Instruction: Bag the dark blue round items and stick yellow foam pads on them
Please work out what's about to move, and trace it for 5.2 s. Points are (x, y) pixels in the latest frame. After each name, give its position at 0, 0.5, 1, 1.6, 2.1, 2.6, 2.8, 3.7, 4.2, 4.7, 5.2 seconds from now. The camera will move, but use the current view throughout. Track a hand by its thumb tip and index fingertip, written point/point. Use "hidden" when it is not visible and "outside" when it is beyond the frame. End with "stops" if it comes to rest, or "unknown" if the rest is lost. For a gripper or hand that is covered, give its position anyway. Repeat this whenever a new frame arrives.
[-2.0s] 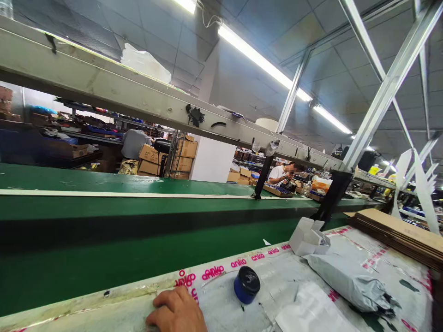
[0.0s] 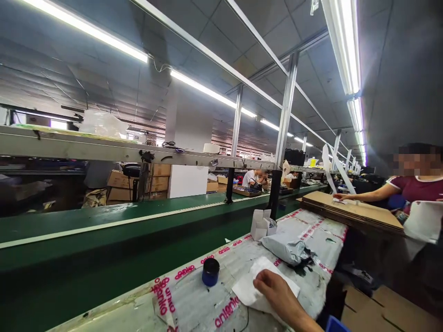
small clear plastic bag: hidden (241, 260) (230, 262) (219, 249) (204, 245) (165, 233) (161, 237) (178, 260) (205, 249) (210, 265) (209, 261)
curled yellow foam pad sheet: hidden hidden (234, 293) (234, 282) (227, 279) (191, 291) outside outside stops
right hand: (257, 281)/(258, 289) (245, 248)/(245, 244) (236, 257)/(236, 254) (229, 244)/(226, 245) (221, 267)/(223, 257) (179, 305)/(176, 285) outside (189, 259)/(191, 253) (214, 254)/(213, 256) (224, 276)/(220, 280) (225, 269)/(222, 274)

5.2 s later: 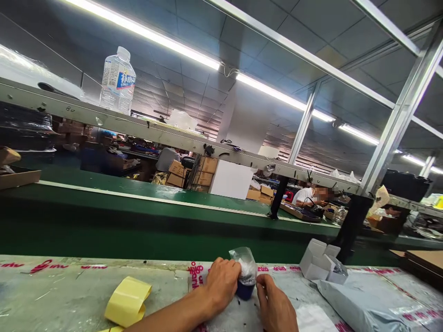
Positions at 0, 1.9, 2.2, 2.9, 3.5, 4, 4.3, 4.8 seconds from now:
dark blue round item: (244, 286) (245, 287) (248, 282) (248, 306) (253, 306) (247, 304) (246, 304) (238, 313)
small clear plastic bag: (244, 266) (247, 281) (249, 278) (243, 309) (251, 291) (249, 298) (247, 294) (240, 303)
left hand: (231, 280)/(238, 278) (245, 304)/(241, 283) (243, 272)/(235, 286) (233, 285)/(237, 292) (232, 268)/(232, 277) outside/(243, 286) (253, 329)/(242, 301) (239, 277)/(227, 292)
right hand: (261, 284)/(256, 286) (245, 306)/(251, 294) (247, 288)/(251, 301) (264, 286)/(264, 304) (253, 292)/(262, 271) (261, 278)/(256, 284) (258, 277)/(253, 283) (240, 293)/(244, 280)

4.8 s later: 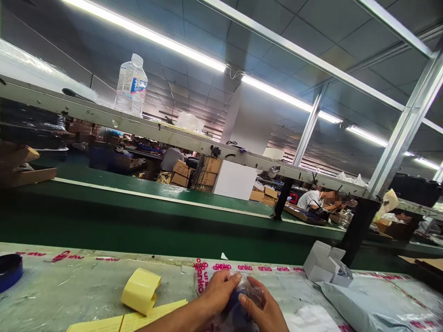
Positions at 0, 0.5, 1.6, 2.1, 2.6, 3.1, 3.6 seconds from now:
small clear plastic bag: (244, 298) (239, 296) (235, 299) (238, 295) (235, 294) (237, 297) (233, 298)
left hand: (243, 274)/(231, 288) (238, 265)/(236, 283) (241, 325)/(242, 294) (246, 329)/(240, 293) (246, 331)/(237, 292) outside/(240, 297) (253, 328)/(239, 302)
right hand: (244, 288)/(248, 277) (239, 300)/(246, 284) (241, 286)/(237, 289) (252, 286)/(244, 290) (249, 287)/(240, 292) (270, 284)/(259, 288) (252, 303)/(242, 302)

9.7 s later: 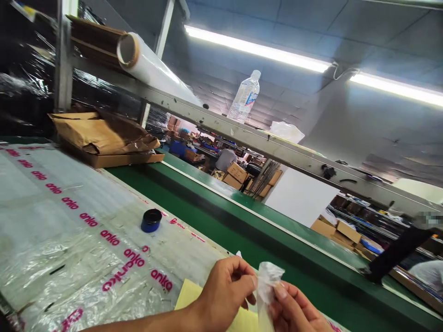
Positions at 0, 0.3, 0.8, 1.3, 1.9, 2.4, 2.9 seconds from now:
small clear plastic bag: (267, 288) (228, 259) (184, 209) (154, 209) (152, 216) stops
left hand: (255, 281)/(252, 283) (225, 244)/(220, 253) (175, 201)/(175, 201) (147, 208)/(142, 210) (132, 225)/(137, 226) (134, 228)/(131, 233) (139, 222)/(137, 228)

